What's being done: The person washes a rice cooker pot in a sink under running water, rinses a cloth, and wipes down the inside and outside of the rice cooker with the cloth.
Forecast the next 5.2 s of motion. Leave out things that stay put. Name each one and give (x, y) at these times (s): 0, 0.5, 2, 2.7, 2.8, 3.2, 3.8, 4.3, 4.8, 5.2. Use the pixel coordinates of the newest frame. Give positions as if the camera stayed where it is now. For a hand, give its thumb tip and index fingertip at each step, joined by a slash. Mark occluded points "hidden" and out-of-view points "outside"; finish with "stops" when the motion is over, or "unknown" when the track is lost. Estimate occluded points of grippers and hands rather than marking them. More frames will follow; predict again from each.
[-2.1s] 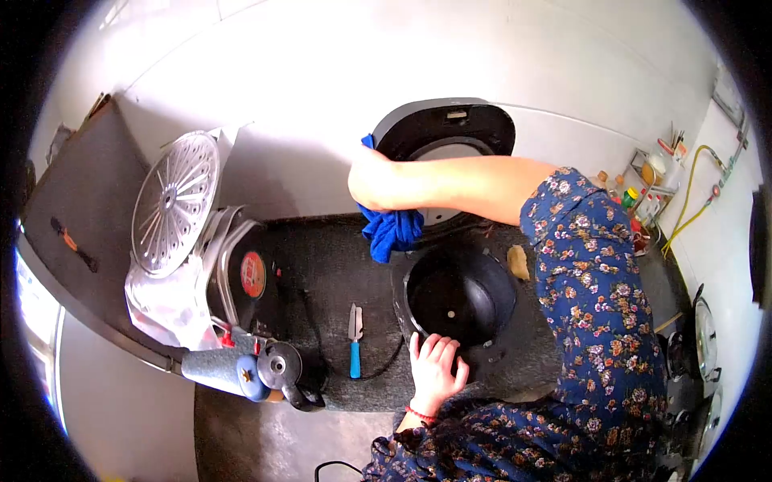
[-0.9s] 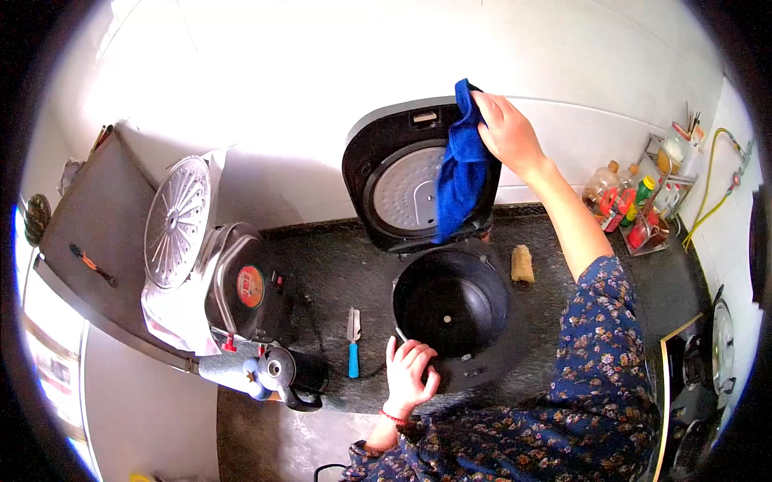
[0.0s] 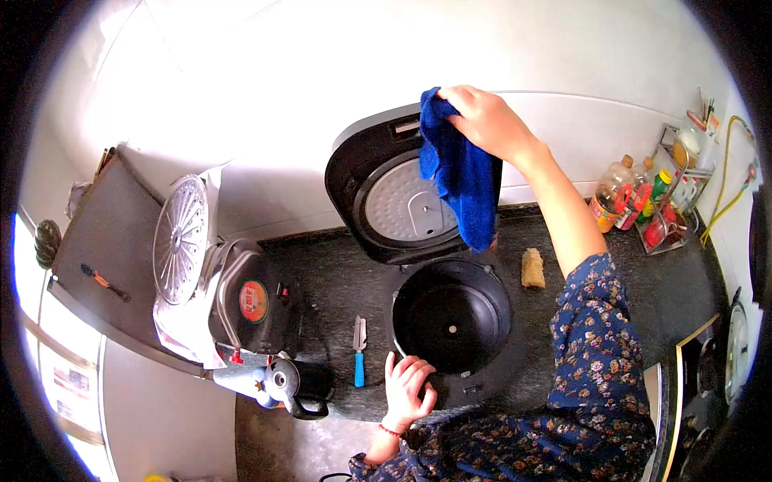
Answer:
blue cloth: (458, 169) (468, 177) (478, 169) (480, 215) (457, 211) (418, 215) (495, 230) (511, 200) (463, 134) (377, 262)
right hand: (450, 116)/(440, 91) (484, 128)/(484, 112) (474, 114)/(484, 108) (494, 181)/(497, 172) (462, 176)/(463, 165) (408, 170)/(411, 160) (512, 148)/(522, 161) (445, 92)/(433, 88) (467, 137)/(461, 128) (386, 265)/(383, 253)

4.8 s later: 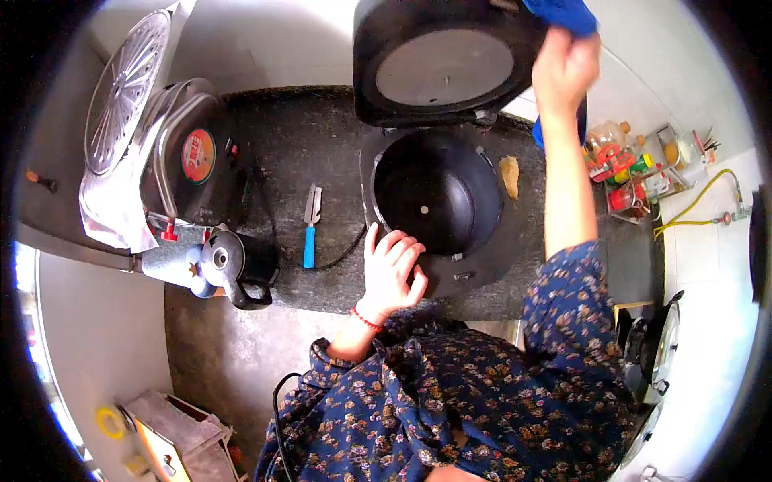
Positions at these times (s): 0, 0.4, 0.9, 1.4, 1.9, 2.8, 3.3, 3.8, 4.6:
blue cloth: (558, 17) (386, 109) (360, 165) (461, 141) (530, 120) (484, 141) (391, 135) (446, 155) (426, 127)
left hand: (419, 268)/(420, 250) (418, 268)/(421, 249) (416, 267)/(419, 248) (416, 266)/(420, 248) (419, 268)/(423, 248) (420, 267)/(423, 248) (419, 268)/(422, 249) (417, 267)/(421, 249) (410, 142)/(402, 125)
right hand: (563, 21)/(557, 11) (397, 115)/(397, 100) (378, 173)/(379, 171) (491, 102)/(477, 98) (562, 92)/(561, 78) (438, 133)/(431, 127) (412, 141)/(402, 129) (469, 139)/(470, 134) (443, 134)/(432, 123)

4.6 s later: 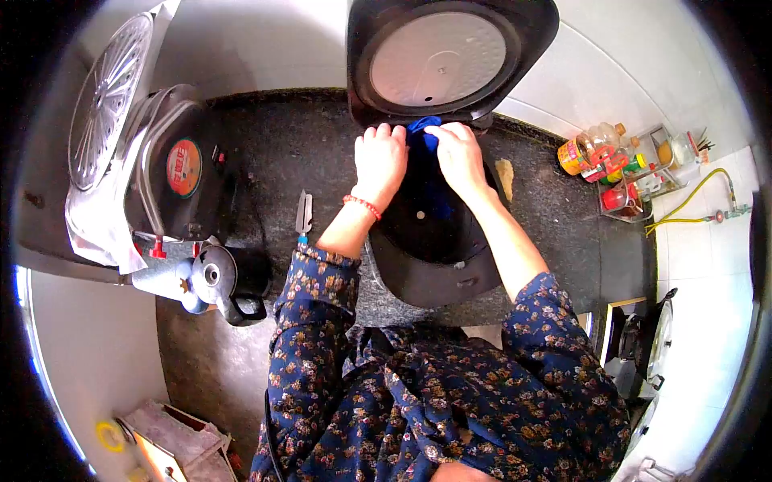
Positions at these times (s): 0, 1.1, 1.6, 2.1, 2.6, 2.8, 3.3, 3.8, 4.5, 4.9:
blue cloth: (423, 133) (418, 148) (417, 155) (405, 160) (417, 163) (416, 166) (414, 170) (417, 165) (485, 211) (524, 134)
rice cooker lid: (442, 58) (442, 58) (442, 58) (442, 58) (442, 58) (442, 58) (442, 58) (442, 58) (442, 58) (449, 77)
left hand: (406, 149)/(398, 130) (367, 143)/(376, 136) (379, 149)/(358, 143) (362, 142)/(355, 143) (362, 140)/(360, 139) (364, 135)/(361, 131) (364, 128)/(362, 117) (353, 143)/(352, 145) (510, 214)/(516, 200) outside
right hand: (442, 140)/(431, 128) (463, 141)/(456, 130) (455, 131)/(456, 126) (456, 150)/(451, 135) (471, 131)/(463, 129) (460, 118)/(452, 112) (463, 135)/(461, 134) (475, 140)/(471, 140) (469, 240)/(460, 207) (542, 137)/(525, 128)

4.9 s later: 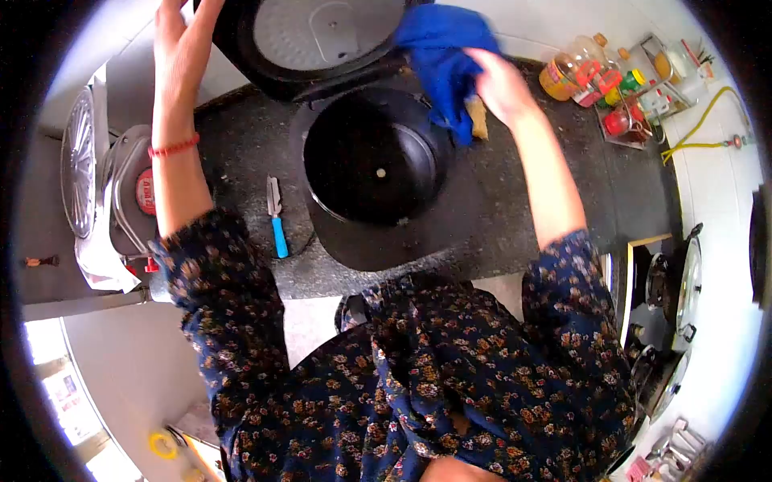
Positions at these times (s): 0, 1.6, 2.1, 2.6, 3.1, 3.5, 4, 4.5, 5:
blue cloth: (444, 58) hidden (476, 233) (360, 235) (494, 182) (427, 207) (463, 262) (543, 214) (380, 198)
rice cooker lid: (323, 31) hidden (304, 82) (301, 78) (278, 71) (279, 60) (344, 107) (358, 164) (370, 161)

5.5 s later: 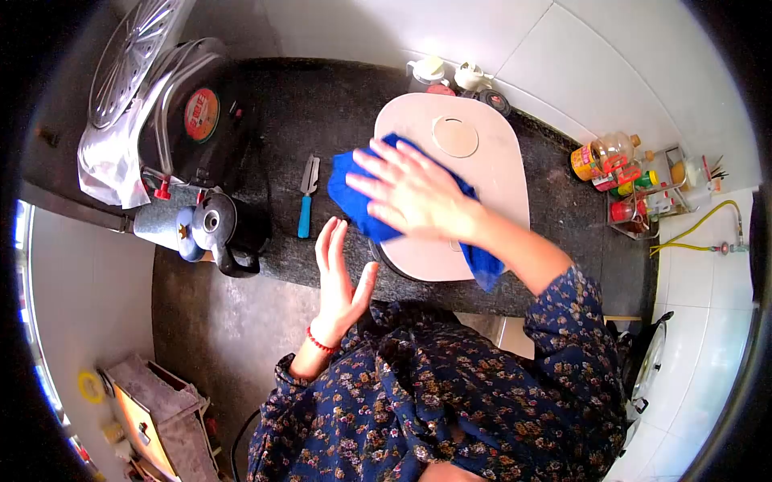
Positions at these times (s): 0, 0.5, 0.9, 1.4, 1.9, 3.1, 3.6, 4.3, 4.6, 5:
blue cloth: (380, 193) (465, 137) (430, 221) (467, 161) (419, 185) (466, 148) (452, 218) (484, 187) (462, 150) (466, 218)
left hand: (373, 263)/(341, 222) (387, 244)/(360, 199) (396, 232)/(374, 187) (399, 236)/(386, 190) (398, 224)/(364, 183) (305, 269)/(263, 241) (333, 267)/(300, 226) (324, 270)/(290, 237) (320, 283)/(288, 252) (337, 269)/(307, 233)
right hand: (373, 210)/(355, 176) (480, 154)/(480, 120) (424, 290)/(418, 244) (443, 134)/(445, 97) (382, 219)/(368, 186) (421, 113)/(427, 82) (386, 252)/(388, 203) (481, 147)/(510, 121) (431, 110)/(454, 81) (388, 243)/(395, 192)

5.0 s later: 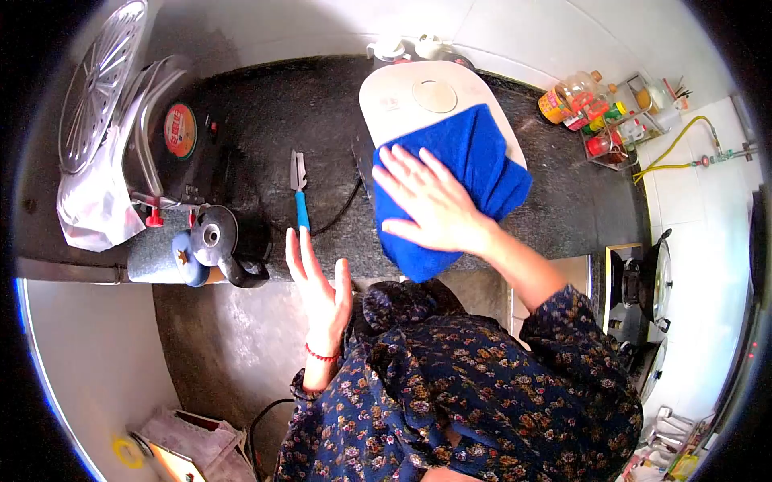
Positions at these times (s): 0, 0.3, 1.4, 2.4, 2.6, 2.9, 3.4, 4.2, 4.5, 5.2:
blue cloth: (458, 175) (451, 168) (396, 186) (339, 155) (347, 188) (369, 235) (361, 223) (344, 128) (342, 144) (366, 235)
left hand: (340, 260)/(301, 229) (340, 259)/(300, 227) (389, 187)/(365, 164) (346, 136)/(346, 123) (354, 168)/(353, 154) (375, 216)/(374, 205) (366, 205)/(368, 195) (362, 97)/(371, 93) (356, 128)/(364, 124) (397, 209)/(396, 208)
right hand: (387, 219)/(382, 166) (374, 223)/(360, 173) (420, 205)/(400, 173) (464, 169)/(460, 125) (467, 165)/(462, 123) (461, 161)/(457, 120) (456, 169)/(451, 124) (467, 183)/(469, 136) (459, 177)/(463, 135) (427, 168)/(440, 124)

